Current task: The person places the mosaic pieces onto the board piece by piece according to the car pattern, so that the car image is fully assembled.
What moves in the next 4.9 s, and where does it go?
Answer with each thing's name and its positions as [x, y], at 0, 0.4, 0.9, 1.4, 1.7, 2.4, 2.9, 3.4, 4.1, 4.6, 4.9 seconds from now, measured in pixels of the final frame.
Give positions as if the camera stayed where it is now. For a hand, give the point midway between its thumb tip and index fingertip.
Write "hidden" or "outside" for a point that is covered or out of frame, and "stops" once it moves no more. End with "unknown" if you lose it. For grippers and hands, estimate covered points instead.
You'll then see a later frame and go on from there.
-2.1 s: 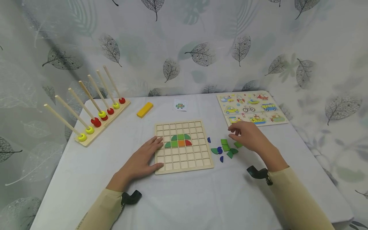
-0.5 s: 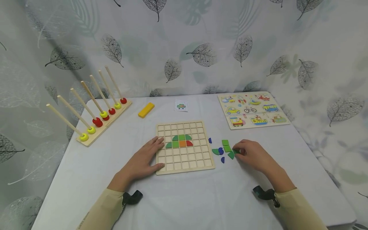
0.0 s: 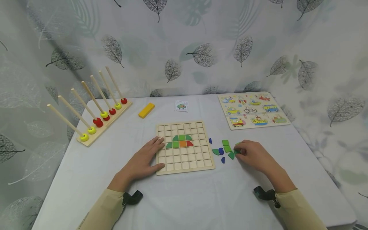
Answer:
dark green quarter-circle tile: [237, 151] [237, 148] [232, 142] [224, 138] [220, 136] [210, 135] [204, 135] [201, 137] [197, 142] stops
right hand: [236, 154] [237, 150] [232, 145] [225, 140] [220, 139] [210, 138] [204, 137] [201, 140] [197, 143] stops

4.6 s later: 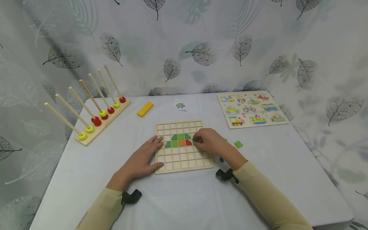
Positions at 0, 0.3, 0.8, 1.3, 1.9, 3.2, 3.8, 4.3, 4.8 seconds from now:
dark green quarter-circle tile: [215, 150] [215, 150] [215, 150] [215, 150] [215, 150] [213, 148] [210, 145] [203, 144] [195, 142]
right hand: [196, 143] [196, 142] [205, 135] [216, 137] [218, 146] [215, 150] [212, 147] [204, 146] [196, 144]

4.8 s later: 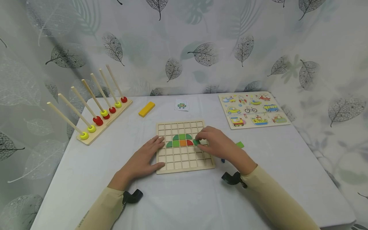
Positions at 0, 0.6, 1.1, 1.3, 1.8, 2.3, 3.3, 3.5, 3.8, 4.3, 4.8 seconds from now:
dark green quarter-circle tile: [197, 142] [189, 142] [182, 142] [179, 142] [175, 145] [170, 148] stops
right hand: [198, 145] [190, 145] [183, 145] [180, 145] [175, 147] [172, 151] stops

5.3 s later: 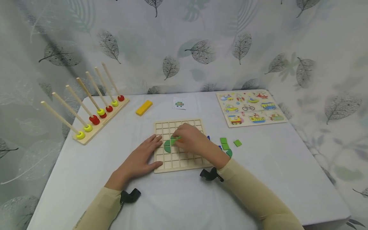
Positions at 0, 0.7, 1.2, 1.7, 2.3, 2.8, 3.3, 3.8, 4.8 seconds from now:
light green square tile: [223, 140] [223, 140] [223, 140] [223, 140] [224, 140] [223, 140] [222, 138] [221, 137] [213, 134]
right hand: [175, 141] [203, 130] [219, 129] [223, 131] [224, 138] [223, 139] [224, 138] [222, 138] [214, 136]

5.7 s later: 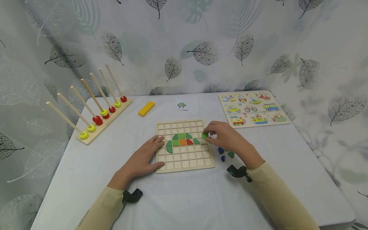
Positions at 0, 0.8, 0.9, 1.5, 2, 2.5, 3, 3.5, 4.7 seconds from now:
light green square tile: [205, 135] [193, 138] [190, 139] [181, 142] [178, 144] [177, 148] stops
right hand: [205, 138] [193, 141] [191, 142] [182, 145] [179, 147] [177, 149] [177, 151] [177, 151] [199, 141]

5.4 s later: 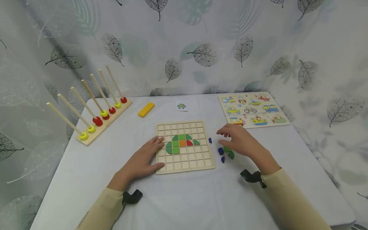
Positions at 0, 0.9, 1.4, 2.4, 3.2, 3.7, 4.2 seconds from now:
light green square tile: [227, 149] [227, 148] [226, 147] [224, 144] [216, 141] [210, 139] [201, 140]
right hand: [220, 139] [227, 148] [227, 148] [226, 146] [218, 143] [211, 142] [202, 143]

